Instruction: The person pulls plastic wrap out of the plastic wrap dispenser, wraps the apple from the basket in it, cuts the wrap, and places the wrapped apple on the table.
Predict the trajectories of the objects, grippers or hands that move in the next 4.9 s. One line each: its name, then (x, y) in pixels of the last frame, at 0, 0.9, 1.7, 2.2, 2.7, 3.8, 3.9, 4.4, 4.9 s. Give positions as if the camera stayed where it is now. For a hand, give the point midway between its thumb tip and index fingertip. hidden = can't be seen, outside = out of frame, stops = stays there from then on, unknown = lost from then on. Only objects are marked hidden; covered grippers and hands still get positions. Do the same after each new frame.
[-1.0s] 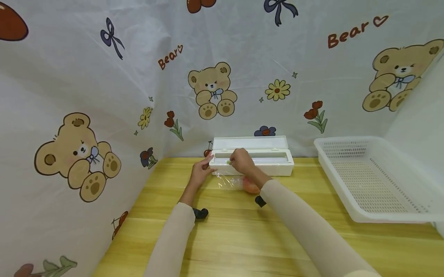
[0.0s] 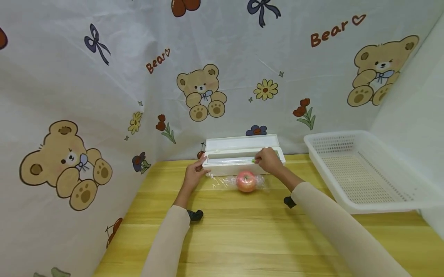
green slide cutter of the wrap dispenser: (254, 161) (263, 160) (264, 160) (265, 160) (273, 160) (276, 159) (276, 159) (280, 159) (281, 158)
right hand: (259, 162) (268, 160) (268, 160) (269, 159) (277, 159) (282, 159) (282, 158) (287, 157) (287, 157)

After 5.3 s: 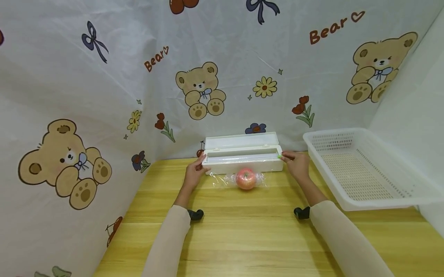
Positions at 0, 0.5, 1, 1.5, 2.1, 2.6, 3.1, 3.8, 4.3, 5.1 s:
left hand: (210, 162) (210, 162) (210, 162) (212, 164) (213, 169) (213, 174) (212, 181) (214, 185) (209, 171) (236, 169)
right hand: (286, 155) (288, 154) (283, 164) (274, 164) (273, 164) (276, 166) (278, 173) (278, 179) (282, 178) (261, 169)

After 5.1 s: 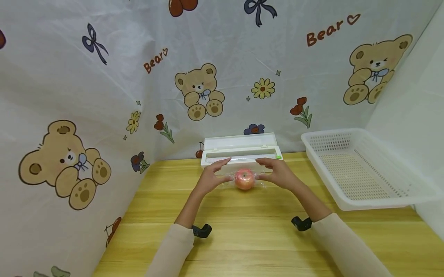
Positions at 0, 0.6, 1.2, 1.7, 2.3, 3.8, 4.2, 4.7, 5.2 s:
red apple: (244, 179) (244, 179) (244, 179) (244, 177) (246, 173) stops
clear plastic wrap sheet: (240, 178) (242, 178) (244, 178) (244, 177) (246, 173) (250, 169) stops
left hand: (234, 169) (243, 173) (244, 176) (242, 174) (244, 169) (247, 166) (246, 164) (242, 161) (241, 163)
right hand: (259, 170) (252, 173) (252, 178) (251, 175) (254, 170) stops

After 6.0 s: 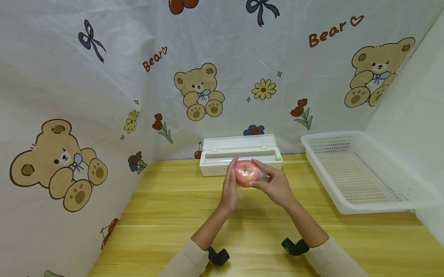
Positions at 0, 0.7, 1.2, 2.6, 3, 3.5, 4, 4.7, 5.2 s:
red apple: (246, 173) (243, 176) (242, 176) (242, 175) (240, 176) stops
clear plastic wrap sheet: (248, 173) (246, 176) (244, 176) (244, 175) (242, 176) stops
right hand: (253, 172) (251, 173) (249, 175) (249, 174) (248, 176) stops

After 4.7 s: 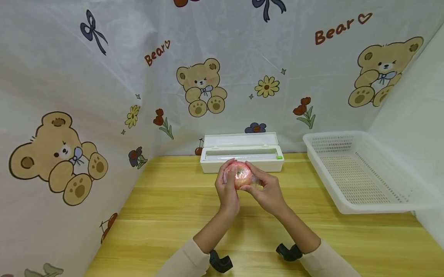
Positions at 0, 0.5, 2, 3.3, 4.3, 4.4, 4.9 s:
red apple: (239, 175) (240, 175) (247, 168) (248, 168) (244, 164) stops
clear plastic wrap sheet: (241, 175) (241, 175) (247, 168) (248, 168) (244, 164) stops
left hand: (237, 163) (238, 163) (249, 164) (250, 163) (245, 161) stops
right hand: (247, 176) (247, 175) (257, 167) (254, 165) (258, 162) stops

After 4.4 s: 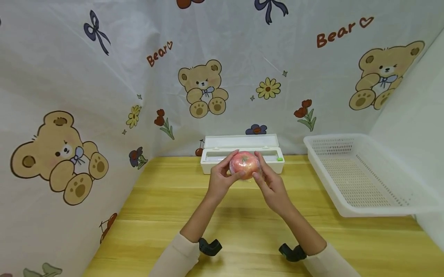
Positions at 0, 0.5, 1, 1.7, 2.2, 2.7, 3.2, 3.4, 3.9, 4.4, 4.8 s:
red apple: (244, 165) (244, 165) (249, 170) stops
clear plastic wrap sheet: (244, 165) (244, 165) (249, 170) stops
right hand: (259, 164) (260, 164) (261, 165) (261, 165) (261, 169) (260, 170) (258, 171) stops

